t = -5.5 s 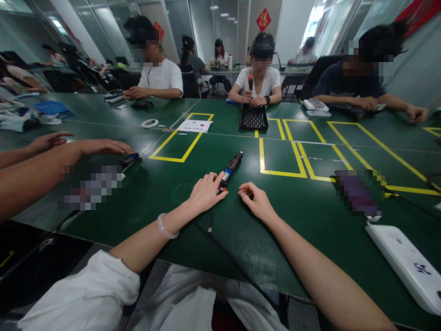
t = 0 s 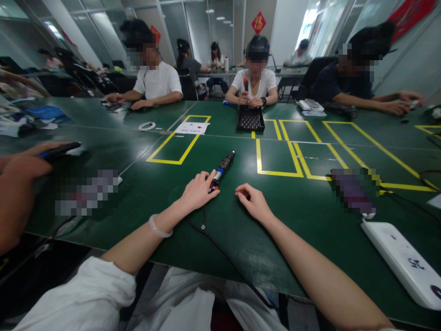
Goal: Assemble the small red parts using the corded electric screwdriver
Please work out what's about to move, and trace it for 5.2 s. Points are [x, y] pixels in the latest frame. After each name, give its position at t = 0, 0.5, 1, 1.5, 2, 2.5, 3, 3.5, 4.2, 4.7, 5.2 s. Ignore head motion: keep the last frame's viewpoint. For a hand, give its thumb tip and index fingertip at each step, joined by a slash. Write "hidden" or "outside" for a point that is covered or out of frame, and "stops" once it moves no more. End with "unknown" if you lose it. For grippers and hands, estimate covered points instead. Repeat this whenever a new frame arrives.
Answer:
corded electric screwdriver: [220, 172] [176, 161] [168, 157] [169, 160] [169, 160] [169, 160] [169, 160] [169, 160] [205, 165] [232, 177] [232, 177]
small red part with metal tip: [214, 188] [218, 189] [221, 189] [225, 190] [234, 192] stops
left hand: [218, 190]/[216, 171] [175, 174]/[170, 161] [167, 171]/[162, 166] [230, 181]/[234, 175] [234, 190]/[234, 192] [235, 195]/[233, 190] [222, 181]/[223, 177] [167, 175]/[163, 164] [211, 183]/[202, 174] [234, 199]/[228, 188] [233, 199]/[231, 180]

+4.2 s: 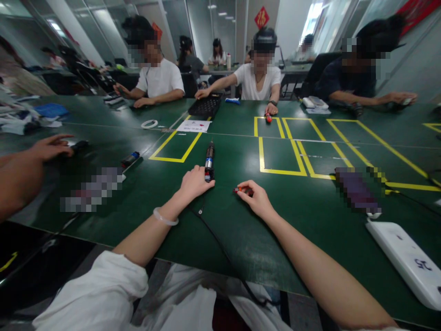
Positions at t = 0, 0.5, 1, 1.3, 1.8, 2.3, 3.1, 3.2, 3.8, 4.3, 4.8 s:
corded electric screwdriver: [209, 163] [236, 175] [236, 175] [236, 175] [233, 171] [184, 159] [166, 153] stops
small red part with metal tip: [236, 190] [237, 190] [235, 191] [235, 191] [228, 189] [222, 183] [212, 172] [211, 170] [234, 191] [237, 189] [238, 188]
left hand: [214, 181]/[205, 172] [238, 197]/[231, 186] [236, 197]/[234, 179] [238, 196]/[235, 178] [232, 191]/[229, 173] [185, 173]/[180, 161] [193, 158]/[191, 159] [212, 164]/[212, 166] [238, 184]/[237, 187] [237, 186]/[237, 191] [238, 191]/[238, 191]

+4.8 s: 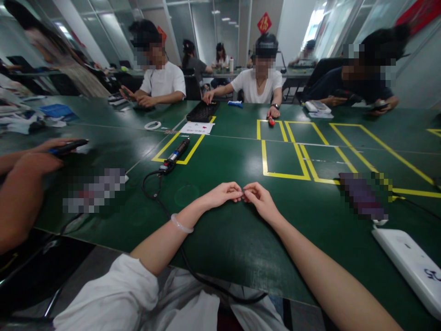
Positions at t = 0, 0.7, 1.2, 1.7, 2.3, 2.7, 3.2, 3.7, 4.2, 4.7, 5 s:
corded electric screwdriver: [174, 156] [174, 156] [174, 156] [174, 156] [174, 156] [176, 153] [177, 156] [204, 162] [235, 175] [236, 179] [238, 179]
left hand: [244, 195]/[243, 195] [244, 191]/[241, 193] [243, 195]/[242, 190] [242, 194]/[242, 190] [234, 193]/[239, 181] [182, 168]/[175, 153] [176, 173]/[173, 162] [207, 181]/[202, 170] [236, 199]/[233, 184] [238, 202]/[236, 187] [240, 201]/[238, 184]

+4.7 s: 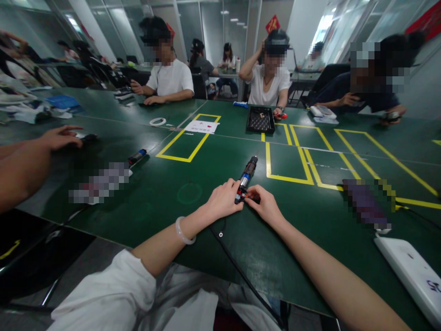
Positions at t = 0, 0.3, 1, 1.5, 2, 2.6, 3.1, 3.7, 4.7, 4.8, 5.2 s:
corded electric screwdriver: [245, 179] [247, 179] [251, 177] [211, 165] [183, 154] [186, 155] [186, 155] [186, 155] [186, 155] [186, 155] [187, 152]
small red part with metal tip: [243, 196] [243, 196] [239, 193] hidden hidden [227, 181] [248, 194] stops
left hand: [242, 202]/[241, 187] [245, 201]/[243, 184] [244, 196]/[242, 176] [207, 178]/[203, 164] [180, 168]/[175, 157] [232, 174]/[231, 175] [251, 188]/[250, 192] [250, 196]/[249, 192] [249, 196]/[248, 193] [249, 193]/[248, 190] [193, 167]/[184, 155]
right hand: [246, 199]/[246, 195] [249, 198]/[245, 198] [255, 196]/[250, 194] [254, 197]/[250, 197] [253, 196]/[250, 195] stops

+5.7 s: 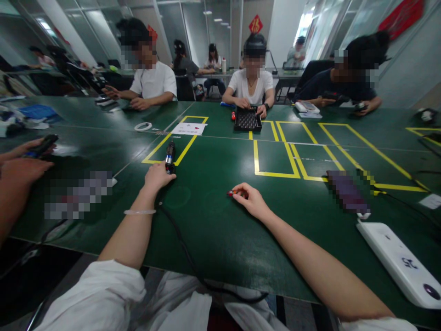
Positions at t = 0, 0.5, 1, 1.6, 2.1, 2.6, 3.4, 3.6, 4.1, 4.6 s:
corded electric screwdriver: [170, 161] [209, 168] [233, 177] [233, 177] [227, 172] [186, 165] [175, 159] [171, 163] stops
small red part with metal tip: [230, 194] [230, 192] [232, 193] [229, 194] [219, 190] [216, 187] [210, 184] [208, 183] [230, 194] [232, 192]
left hand: [175, 176]/[167, 167] [212, 187]/[208, 172] [229, 199]/[231, 180] [235, 196]/[230, 178] [223, 192]/[221, 174] [186, 178]/[180, 166] [177, 168]/[173, 169] [211, 174]/[212, 176] [232, 188]/[236, 185] [235, 194]/[233, 192]

